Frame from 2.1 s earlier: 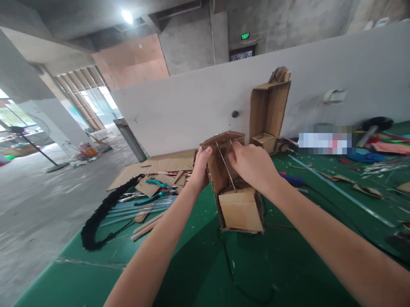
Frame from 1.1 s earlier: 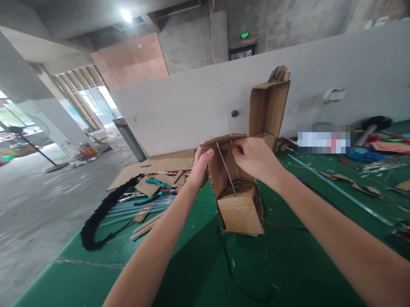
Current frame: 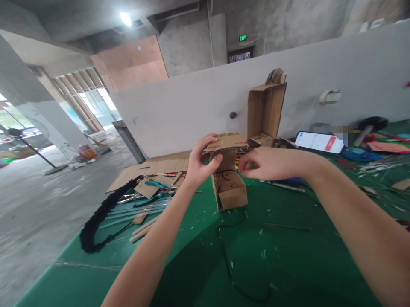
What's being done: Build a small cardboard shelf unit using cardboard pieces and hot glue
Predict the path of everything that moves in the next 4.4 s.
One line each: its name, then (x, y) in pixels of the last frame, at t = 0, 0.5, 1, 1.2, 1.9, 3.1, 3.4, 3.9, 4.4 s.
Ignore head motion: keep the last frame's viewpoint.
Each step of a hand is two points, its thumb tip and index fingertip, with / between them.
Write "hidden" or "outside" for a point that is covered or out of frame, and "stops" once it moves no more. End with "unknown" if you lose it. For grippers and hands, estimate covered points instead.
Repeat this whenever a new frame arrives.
right hand: (241, 174)/(243, 177) (231, 166)/(235, 174) (238, 188)/(239, 179) (240, 194)/(235, 180) (236, 190)/(243, 181) (237, 173)/(244, 166) (236, 179)/(243, 173) (239, 192)/(242, 175) (240, 198)/(246, 197)

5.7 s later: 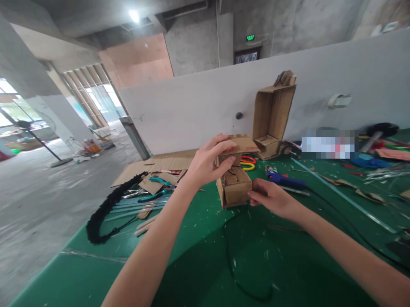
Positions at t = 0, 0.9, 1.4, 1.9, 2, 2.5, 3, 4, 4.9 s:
left hand: (231, 159)/(237, 146) (231, 158)/(237, 146) (229, 157)/(235, 145) (229, 157)/(234, 146) (228, 157)/(234, 146) (229, 157)/(235, 146) (230, 157)/(236, 147) (238, 161)/(245, 151) (228, 158)/(233, 147)
right hand: (246, 193)/(253, 195) (245, 181)/(252, 174) (244, 180)/(242, 195) (242, 187)/(237, 192) (241, 188)/(237, 192) (241, 190)/(237, 195) (240, 190)/(236, 195) (240, 194)/(238, 199) (246, 195)/(240, 193)

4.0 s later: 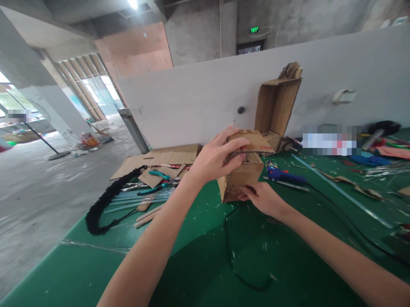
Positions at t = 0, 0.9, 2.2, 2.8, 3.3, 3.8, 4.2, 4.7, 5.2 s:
small cardboard shelf unit with sliding box: (242, 167) (235, 165) (237, 166) (235, 165) stops
left hand: (240, 154)/(247, 144) (230, 151)/(236, 139) (234, 152)/(241, 141) unknown
right hand: (240, 188)/(238, 193) (246, 190)/(240, 188) (240, 193)/(240, 197) (241, 190)/(237, 188) (243, 199)/(241, 175) (242, 194)/(240, 174) (241, 194)/(239, 193) (237, 195)/(235, 196) (253, 196)/(243, 187)

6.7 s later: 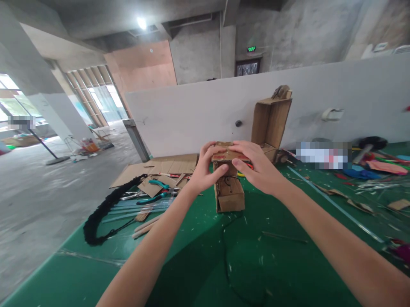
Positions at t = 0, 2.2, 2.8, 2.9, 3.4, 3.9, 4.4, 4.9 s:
small cardboard shelf unit with sliding box: (229, 177) (229, 178) (230, 178) (230, 177) (231, 188) (232, 193) stops
blue hot glue gun: hidden (289, 165) (286, 150) (287, 148) (276, 156) (258, 163) stops
left hand: (228, 165)/(227, 151) (217, 161)/(220, 148) (226, 161)/(221, 149) (226, 159)/(220, 148) (213, 139)/(220, 145) (214, 141)/(224, 150) stops
right hand: (233, 160)/(228, 149) (274, 165)/(272, 167) (267, 150)/(268, 156) (268, 148)/(269, 155) (259, 162)/(261, 162) (250, 171)/(255, 174) stops

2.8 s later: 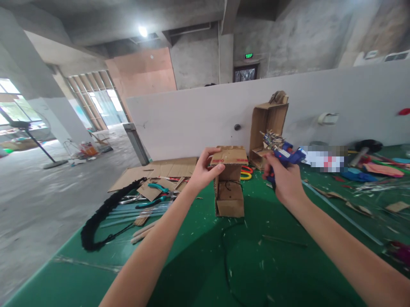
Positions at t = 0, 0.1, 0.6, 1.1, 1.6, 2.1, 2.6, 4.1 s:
small cardboard shelf unit with sliding box: (229, 182) (230, 180) (230, 191) (232, 196) (231, 196) (230, 195) (229, 195) (230, 203)
blue hot glue gun: (283, 153) (285, 151) (274, 160) (257, 167) (256, 168) stops
left hand: (225, 165)/(220, 152) (225, 162)/(219, 152) (212, 143)/(219, 149) (214, 145)/(223, 154) (212, 144)/(225, 154) (211, 144)/(225, 155) (209, 145)/(224, 156) (217, 149)/(231, 161)
right hand: (265, 154)/(266, 159) (266, 152)/(267, 158) (257, 166)/(260, 165) (249, 174)/(254, 177) (249, 176)/(255, 179) (251, 175)/(256, 178) (251, 175)/(259, 180) (247, 176)/(261, 179)

